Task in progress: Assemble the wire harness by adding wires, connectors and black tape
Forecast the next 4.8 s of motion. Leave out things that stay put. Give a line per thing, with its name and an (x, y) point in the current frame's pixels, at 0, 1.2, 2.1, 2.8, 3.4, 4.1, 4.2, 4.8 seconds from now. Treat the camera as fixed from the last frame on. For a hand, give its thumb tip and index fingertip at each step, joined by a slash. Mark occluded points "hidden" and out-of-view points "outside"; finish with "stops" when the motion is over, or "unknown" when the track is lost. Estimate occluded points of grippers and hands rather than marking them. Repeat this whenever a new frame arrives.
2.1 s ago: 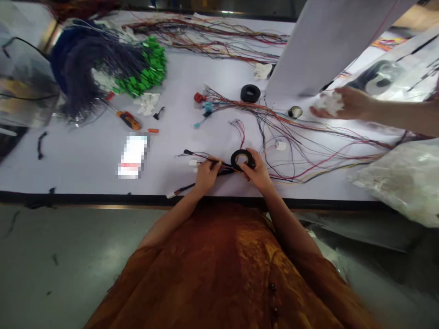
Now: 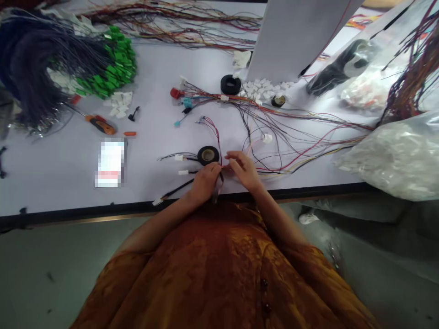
black tape roll with tan core: (208, 155) (231, 166) (209, 160) (227, 161) (224, 170) (204, 130) (211, 131) (213, 134)
multicolored wire harness: (222, 168) (220, 169) (221, 171) (216, 171) (216, 171) (213, 173) (212, 172) (210, 175)
left hand: (217, 172)/(222, 172) (217, 159)/(215, 163) (216, 178)/(222, 176) (211, 167)/(212, 172) (217, 168)/(217, 171) (208, 169)/(211, 172) (206, 169)/(209, 172) (200, 180)/(196, 186)
right hand: (228, 162)/(224, 158) (230, 171)/(232, 153) (228, 155)/(222, 151) (229, 158)/(230, 150) (220, 170)/(220, 169) (193, 132)/(198, 130) (201, 143)/(204, 147) (209, 173)/(210, 176)

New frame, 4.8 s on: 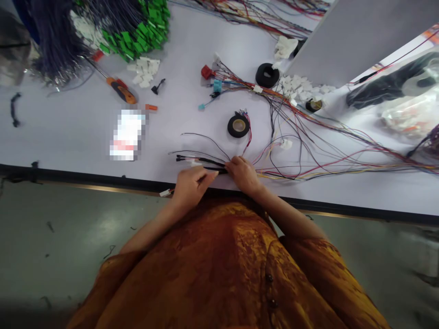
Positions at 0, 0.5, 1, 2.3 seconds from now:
white connector with pink wires: (286, 144) (286, 144) (286, 144) (270, 98)
left hand: (219, 172)/(212, 177) (218, 172)/(219, 168) (208, 155)/(206, 157) (232, 169)/(232, 167)
right hand: (226, 166)/(225, 168) (223, 158)/(221, 158) (228, 168)/(226, 164) (264, 105)/(267, 98)

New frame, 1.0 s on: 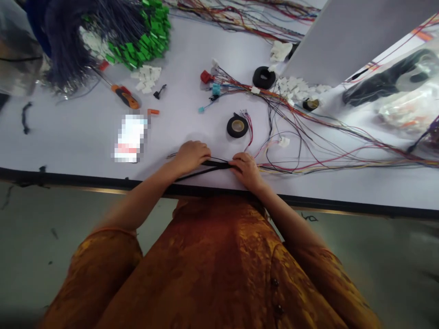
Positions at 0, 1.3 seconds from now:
white connector with pink wires: (283, 142) (267, 98)
left hand: (209, 156)/(207, 157) (233, 169)/(232, 166)
right hand: (229, 167)/(226, 164) (261, 104)/(263, 98)

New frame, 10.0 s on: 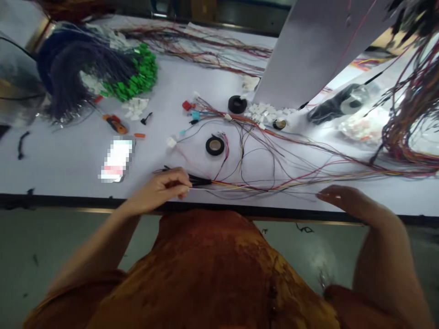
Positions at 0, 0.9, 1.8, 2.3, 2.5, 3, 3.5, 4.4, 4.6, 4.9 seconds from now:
multicolored wire harness: (208, 182) (206, 185) (198, 178) (209, 180) (211, 181) (215, 183) (216, 182) stops
small white connector with purple and white wires: (187, 188) (172, 183) (181, 177) (188, 178) (200, 184) hidden hidden hidden hidden hidden
left hand: (188, 188)/(189, 189) (171, 180)/(173, 181) (186, 175)/(190, 175) (188, 175)/(189, 183) (199, 180)/(204, 179) (225, 187)/(234, 187) (223, 178)/(230, 178) (245, 190)/(244, 188) (246, 189)/(243, 191) (251, 185)/(248, 186)
right hand: (319, 192)/(320, 193) (230, 194)/(225, 193) (195, 183)/(191, 191) (238, 174)/(233, 177) (244, 185)/(246, 177) (254, 187)/(250, 184) (276, 170)/(272, 169) (276, 193)/(275, 196) (272, 190)/(274, 190) (279, 169)/(269, 178)

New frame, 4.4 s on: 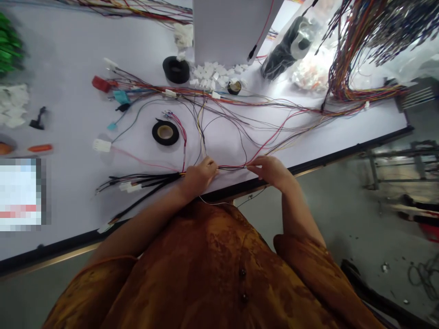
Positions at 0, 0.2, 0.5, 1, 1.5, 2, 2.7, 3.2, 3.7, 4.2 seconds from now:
multicolored wire harness: (184, 174) (183, 173) (184, 174) (181, 173) (182, 174) (181, 174) (173, 177) stops
small white connector with purple and white wires: hidden hidden hidden (181, 104) (190, 144) (69, 176) (44, 198) (41, 200) (50, 203) (62, 204)
left hand: (217, 172)/(216, 170) (218, 172)/(216, 173) (221, 166)/(219, 167) (188, 84)/(196, 88) (203, 139)/(208, 140) (60, 144)/(66, 150) (19, 187)/(50, 182) (28, 194)/(47, 191) (42, 193)/(55, 204) (46, 192)/(59, 207)
right hand: (248, 164)/(248, 168) (245, 163)/(246, 162) (244, 140)/(237, 152) (223, 160)/(220, 167) (218, 162)/(216, 169) (224, 152)/(219, 158) (63, 193)/(64, 194) (53, 186)/(66, 185) (60, 198)/(81, 194) (57, 197)/(78, 195)

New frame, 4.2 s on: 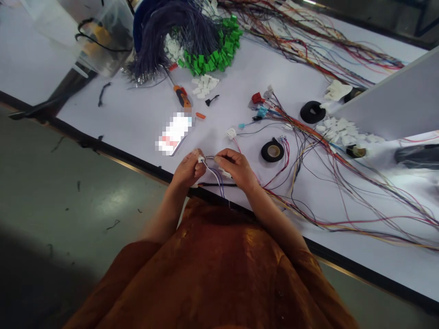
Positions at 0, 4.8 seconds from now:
left hand: (201, 147)/(200, 160) (340, 177)/(344, 172)
right hand: (214, 158)/(216, 161) outside/(424, 244)

